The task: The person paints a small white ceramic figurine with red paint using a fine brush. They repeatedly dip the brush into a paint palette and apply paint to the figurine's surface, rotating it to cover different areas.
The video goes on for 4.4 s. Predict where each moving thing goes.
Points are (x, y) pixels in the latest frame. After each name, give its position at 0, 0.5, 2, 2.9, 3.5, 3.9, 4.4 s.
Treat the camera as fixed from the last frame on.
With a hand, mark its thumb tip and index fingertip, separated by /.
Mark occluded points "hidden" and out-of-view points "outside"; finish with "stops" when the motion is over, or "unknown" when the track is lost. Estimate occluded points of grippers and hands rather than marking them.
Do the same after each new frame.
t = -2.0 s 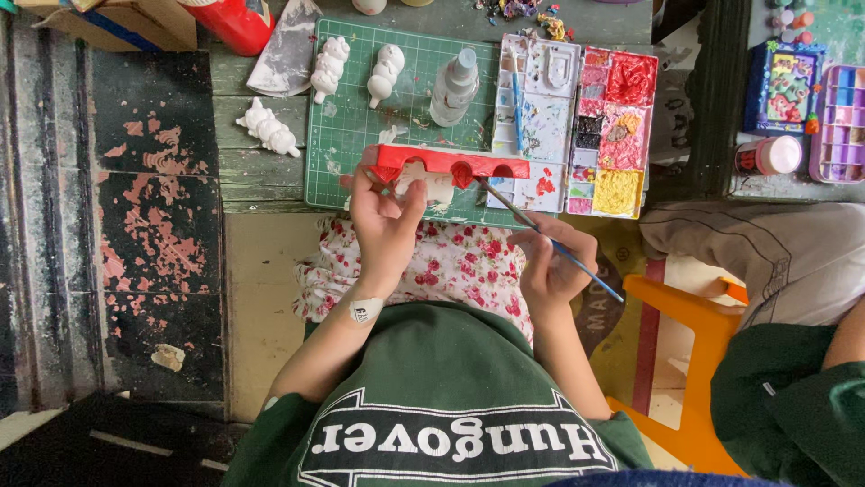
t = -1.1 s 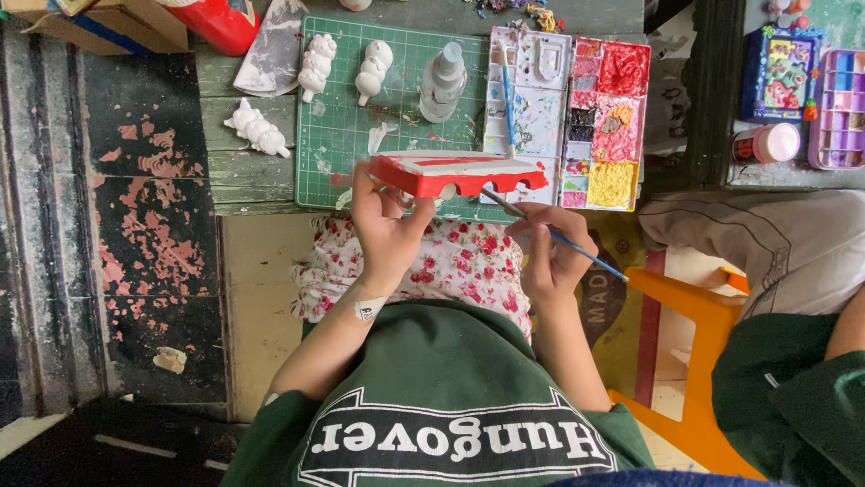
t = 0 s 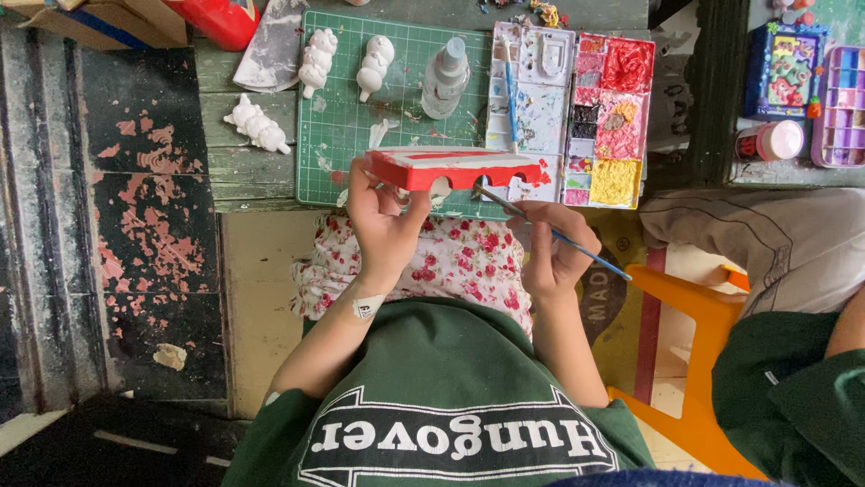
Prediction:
red and white ceramic figurine: (453, 168) (451, 167) (433, 161) (436, 161) (434, 151) (429, 151) (405, 139)
fine blue-handled paintbrush: (554, 233) (554, 231) (614, 231) (598, 236) (588, 252) (535, 236) (554, 203)
left hand: (428, 186)/(396, 162) (427, 186)/(394, 162) (414, 179)/(379, 155) (416, 181)/(382, 157) (411, 171)/(386, 148) (410, 172)/(386, 145) (405, 169)/(394, 145)
right hand: (543, 218)/(538, 211) (547, 218)/(543, 213) (614, 223)/(617, 222) (593, 232)/(597, 229) (591, 251)/(591, 246) (529, 228)/(533, 218) (561, 199)/(553, 195)

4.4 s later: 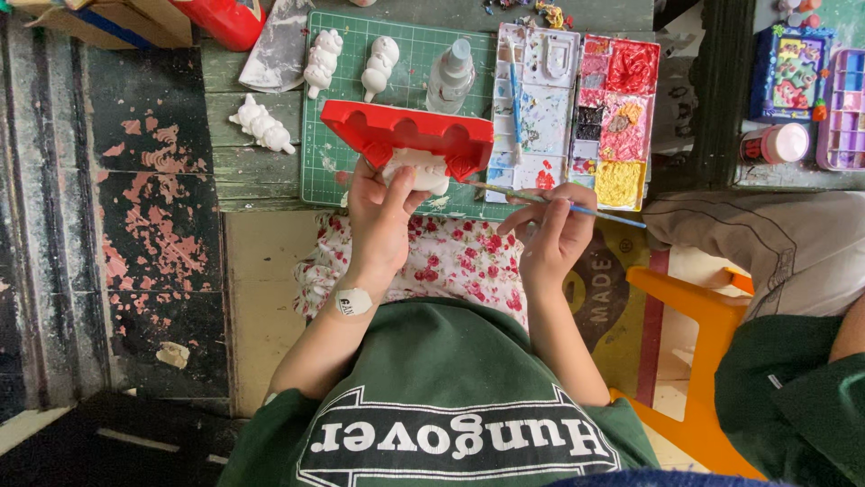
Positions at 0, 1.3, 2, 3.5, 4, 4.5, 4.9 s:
red and white ceramic figurine: (409, 139) (485, 138) (490, 139) (515, 172) (521, 181) (523, 172) (498, 162)
fine blue-handled paintbrush: (558, 204) (593, 222) (601, 230) (591, 271) (587, 265) (608, 250) (597, 235)
left hand: (409, 170)/(398, 145) (470, 166)/(458, 145) (474, 171)/(474, 155) (485, 186)/(463, 163) (494, 190)/(459, 181) (494, 178)/(460, 172) (471, 173)/(443, 163)
right hand: (565, 200)/(556, 197) (592, 216)/(591, 213) (617, 229)/(607, 226) (587, 259)/(590, 256) (563, 226)/(571, 225) (589, 221)/(593, 221) (585, 219)/(586, 214)

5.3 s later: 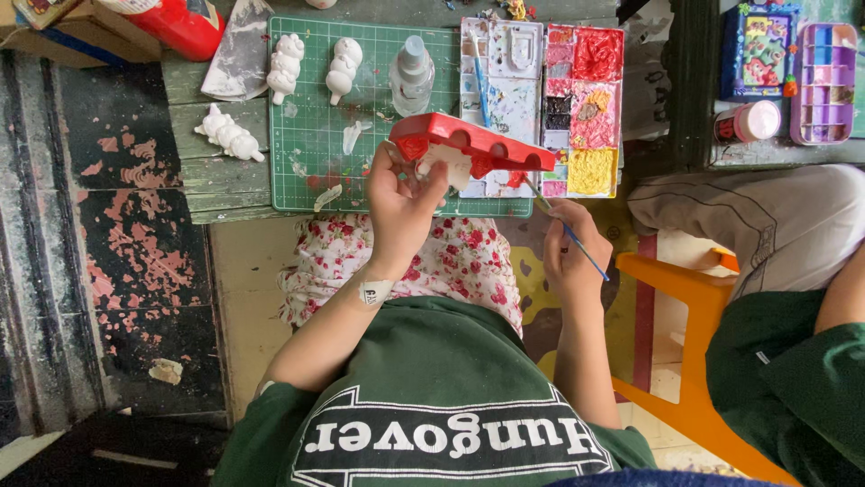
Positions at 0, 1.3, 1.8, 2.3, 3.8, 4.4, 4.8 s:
red and white ceramic figurine: (469, 147) (510, 160) (514, 162) (514, 166) (513, 164) (463, 144) (465, 144)
fine blue-handled paintbrush: (565, 227) (536, 231) (535, 227) (555, 226) (532, 198) (595, 210) (589, 216)
left hand: (443, 168)/(422, 161) (481, 179)/(454, 175) (482, 183)/(453, 177) (486, 183)/(453, 178) (487, 178)/(450, 174) (441, 161)/(416, 162) (442, 162)/(419, 155)
right hand: (562, 221)/(560, 214) (526, 214)/(523, 207) (525, 209)/(522, 200) (546, 212)/(541, 202) (543, 195)/(528, 192) (608, 208)/(600, 206) (588, 209)/(589, 206)

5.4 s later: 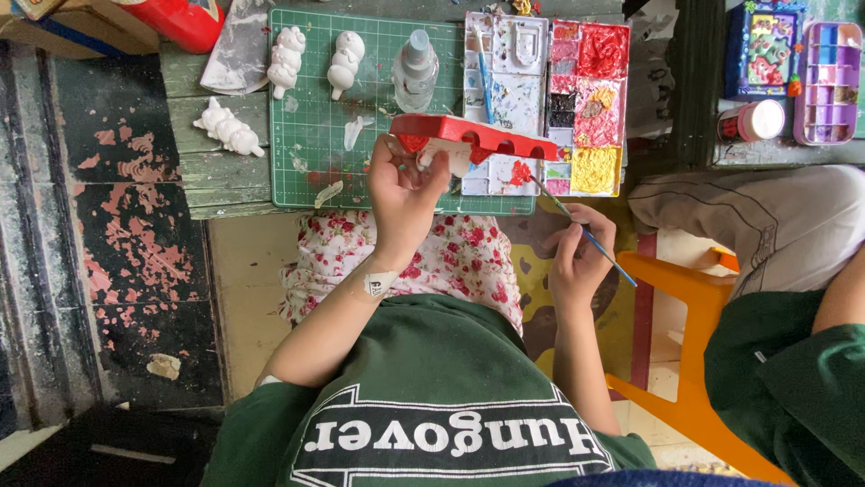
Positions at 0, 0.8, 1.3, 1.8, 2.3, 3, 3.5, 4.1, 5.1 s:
red and white ceramic figurine: (470, 139) (472, 142) (471, 142) (472, 143) (476, 143) (502, 160) stops
fine blue-handled paintbrush: (584, 230) (591, 239) (607, 247) (591, 242) (626, 254) (525, 224) (527, 226) (520, 215) (534, 221)
left hand: (446, 159)/(420, 155) (447, 159)/(421, 155) (447, 159)/(422, 153) (446, 160)/(422, 153) (450, 161)/(424, 157) (476, 176)/(445, 172) stops
right hand: (575, 224)/(579, 217) (580, 233)/(580, 226) (598, 241)/(599, 237) (587, 234)/(584, 230) (624, 249)/(620, 245) (523, 216)/(522, 207) (524, 219)/(523, 211) (519, 215)/(519, 208) (527, 213)/(525, 206)

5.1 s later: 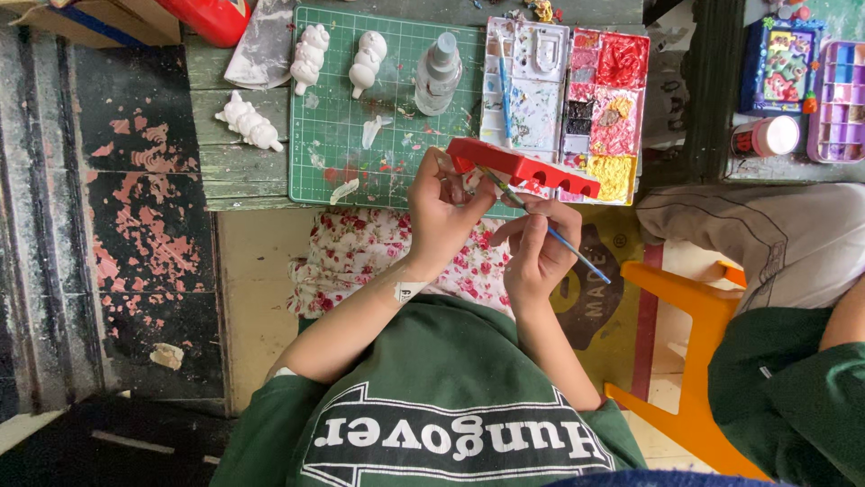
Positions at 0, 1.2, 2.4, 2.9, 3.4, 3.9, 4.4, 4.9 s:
red and white ceramic figurine: (520, 168) (510, 158) (485, 146) (488, 146) (500, 148) (516, 163) stops
fine blue-handled paintbrush: (546, 226) (540, 204) (574, 270) (593, 252) (617, 272) (532, 229) (544, 239) (554, 231)
left hand: (492, 180)/(458, 178) (483, 175)/(453, 171) (460, 164)/(432, 164) (462, 165)/(435, 163) (475, 168)/(446, 167) (485, 183)/(453, 176) stops
right hand: (539, 218)/(538, 211) (547, 203)/(539, 196) (570, 260)/(574, 258) (593, 247)/(591, 243) (618, 272)/(625, 266) (521, 211)/(525, 206) (534, 218)/(535, 212) (544, 216)/(545, 209)

